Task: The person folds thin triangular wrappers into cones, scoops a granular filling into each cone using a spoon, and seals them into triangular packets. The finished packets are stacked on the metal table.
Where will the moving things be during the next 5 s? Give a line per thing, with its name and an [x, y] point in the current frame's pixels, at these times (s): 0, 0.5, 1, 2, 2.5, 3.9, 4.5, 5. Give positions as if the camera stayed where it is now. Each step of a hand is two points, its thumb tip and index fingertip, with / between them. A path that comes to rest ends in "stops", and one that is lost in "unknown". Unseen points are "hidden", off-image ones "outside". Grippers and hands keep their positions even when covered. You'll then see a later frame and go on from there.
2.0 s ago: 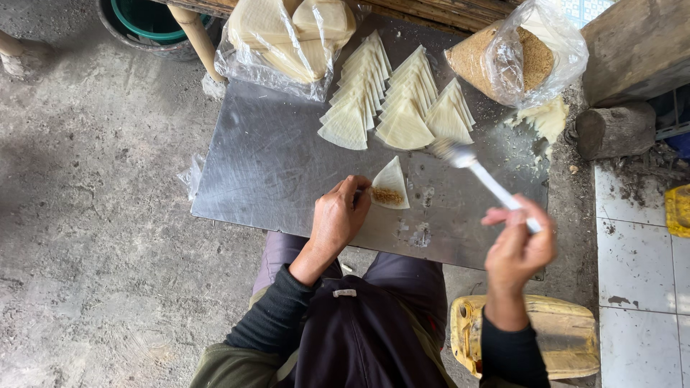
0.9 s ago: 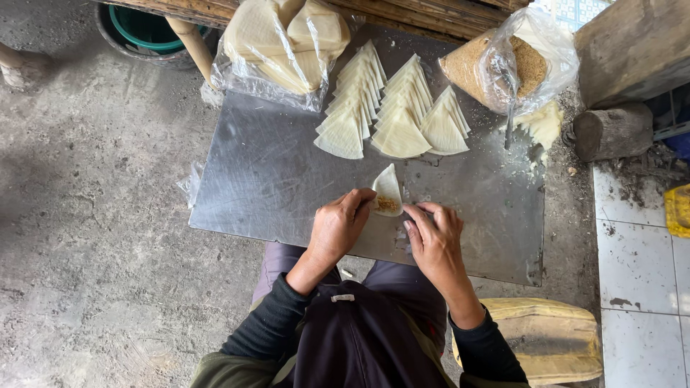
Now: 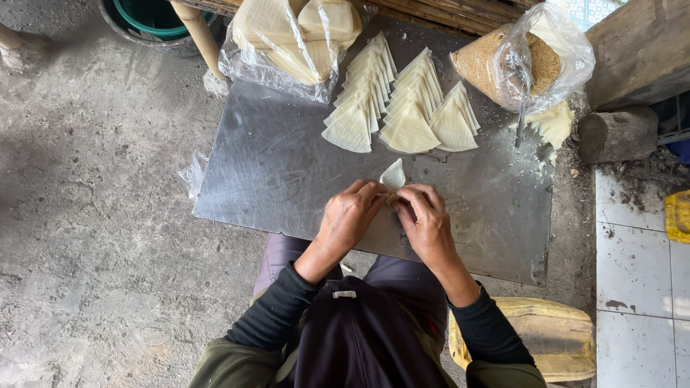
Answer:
left hand: [383, 199]/[382, 190] [383, 206]/[385, 193] [382, 204]/[385, 192] [383, 181]/[382, 175] [385, 191]/[385, 184] [386, 177]/[382, 172] [385, 176]/[381, 170] [379, 175]/[384, 169]
right hand: [396, 206]/[398, 192] [396, 214]/[393, 202] [393, 209]/[395, 197] [397, 193]/[397, 183] [398, 195]/[398, 184] [394, 188]/[395, 183] [399, 187]/[399, 181] [402, 183]/[403, 175]

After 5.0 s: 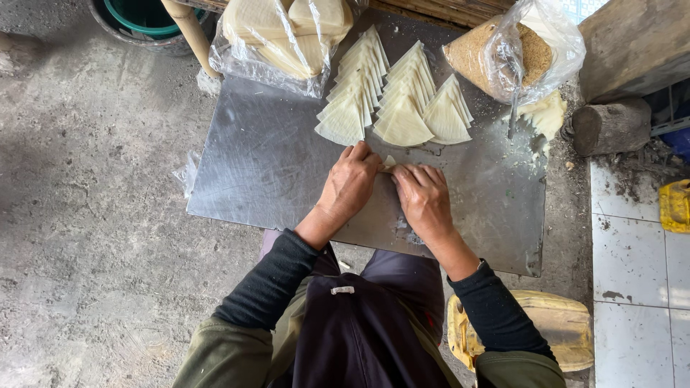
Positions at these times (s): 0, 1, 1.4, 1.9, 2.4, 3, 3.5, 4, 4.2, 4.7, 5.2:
thin triangular wrapper: [388, 165] [390, 170] [390, 172] [389, 269] hidden hidden hidden hidden hidden hidden hidden
thin triangular wrapper: [342, 124] [342, 124] [342, 124] [342, 124] [340, 122] [353, 117] [356, 121] [421, 110] [427, 130] [391, 174] [392, 183]
left hand: [372, 169]/[376, 163] [369, 182]/[381, 165] [377, 177]/[381, 164] [337, 151]/[333, 139] [321, 131]/[313, 128] [346, 110]/[336, 101] [353, 119]/[345, 109] [349, 119]/[344, 116] [351, 142]/[353, 137] [378, 185]/[368, 171] [374, 186]/[367, 177]
right hand: [395, 176]/[395, 169] [379, 185]/[389, 154] [392, 184]/[393, 162] [400, 272]/[395, 261] [361, 237]/[366, 225] [373, 241]/[370, 225] [365, 127]/[370, 116] [429, 105]/[427, 100] [428, 143]/[429, 135] [383, 201]/[392, 184] [500, 125]/[501, 104]

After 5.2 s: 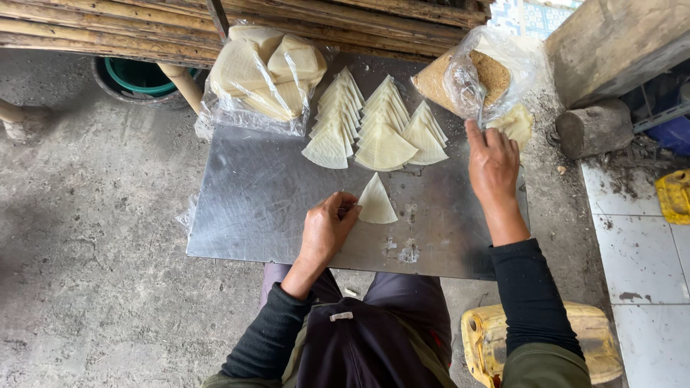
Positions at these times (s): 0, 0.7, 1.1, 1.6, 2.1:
metal spoon: [481, 110] [502, 106] [528, 104] [473, 167] [406, 210]
right hand: [473, 140]/[470, 120] [506, 106]/[504, 100] [553, 107]/[545, 105] [510, 181]/[507, 176] [438, 225]/[431, 215]

